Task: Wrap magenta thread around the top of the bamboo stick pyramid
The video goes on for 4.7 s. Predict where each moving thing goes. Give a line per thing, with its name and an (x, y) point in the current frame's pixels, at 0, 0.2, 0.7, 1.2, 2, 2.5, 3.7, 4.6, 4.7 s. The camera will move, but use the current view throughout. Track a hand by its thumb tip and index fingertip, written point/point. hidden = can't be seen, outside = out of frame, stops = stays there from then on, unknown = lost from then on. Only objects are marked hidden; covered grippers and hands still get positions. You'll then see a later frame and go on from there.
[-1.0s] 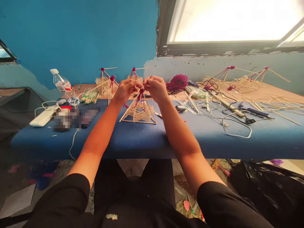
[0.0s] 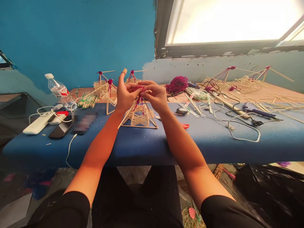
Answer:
left hand: (142, 89)/(127, 69) (143, 90)/(129, 69) (142, 91)/(129, 69) (141, 89)/(131, 72) (140, 90)/(134, 78) (129, 91)/(126, 81) (137, 102)/(134, 93) unknown
right hand: (140, 94)/(141, 93) (141, 92)/(140, 92) (144, 90)/(141, 90) (145, 95)/(142, 95) (144, 89)/(141, 92) (145, 95)/(147, 98) (142, 102)/(144, 103) (138, 102)/(139, 103) (140, 102)/(140, 103)

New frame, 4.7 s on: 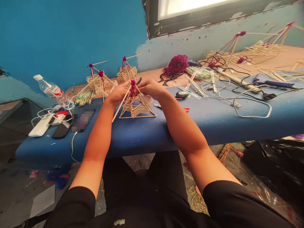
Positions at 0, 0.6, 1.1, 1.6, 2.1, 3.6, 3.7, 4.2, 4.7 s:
left hand: (137, 95)/(137, 83) (137, 81)/(135, 66) (131, 78)/(127, 66) (128, 78)/(124, 62) (135, 81)/(132, 60) (137, 82)/(136, 63) (136, 81)/(135, 63) (128, 79)/(121, 73) (127, 79)/(118, 74)
right hand: (133, 92)/(134, 93) (139, 82)/(141, 82) (140, 80)/(143, 81) (137, 82)/(142, 84) (137, 75)/(142, 75) (135, 79)/(139, 82) (135, 79)/(138, 82) (137, 85)/(141, 87) (141, 85)/(146, 87)

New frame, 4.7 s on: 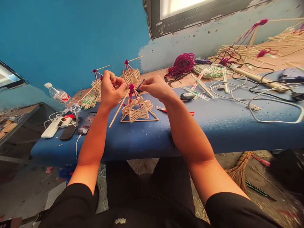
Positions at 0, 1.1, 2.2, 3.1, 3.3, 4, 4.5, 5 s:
left hand: (126, 84)/(116, 79) (134, 83)/(122, 62) (134, 84)/(114, 50) (133, 88)/(129, 62) (135, 87)/(127, 60) (131, 87)/(128, 60) (125, 88)/(125, 59) (124, 88)/(122, 64)
right hand: (141, 89)/(145, 91) (135, 84)/(137, 82) (134, 83)/(136, 82) (133, 85)/(136, 85) (133, 85)/(136, 85) (132, 84)/(136, 87) (137, 88)/(141, 90) (138, 86)/(135, 84)

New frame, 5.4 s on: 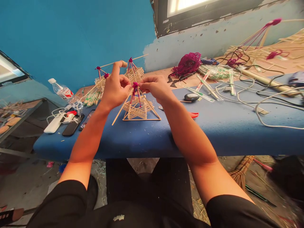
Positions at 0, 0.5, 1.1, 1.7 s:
left hand: (127, 87)/(128, 67) (124, 90)/(119, 77) (89, 133)/(80, 120) (90, 132)/(82, 121)
right hand: (139, 86)/(140, 87) (141, 87)/(141, 88) (142, 79)/(145, 84) (142, 77)/(145, 84)

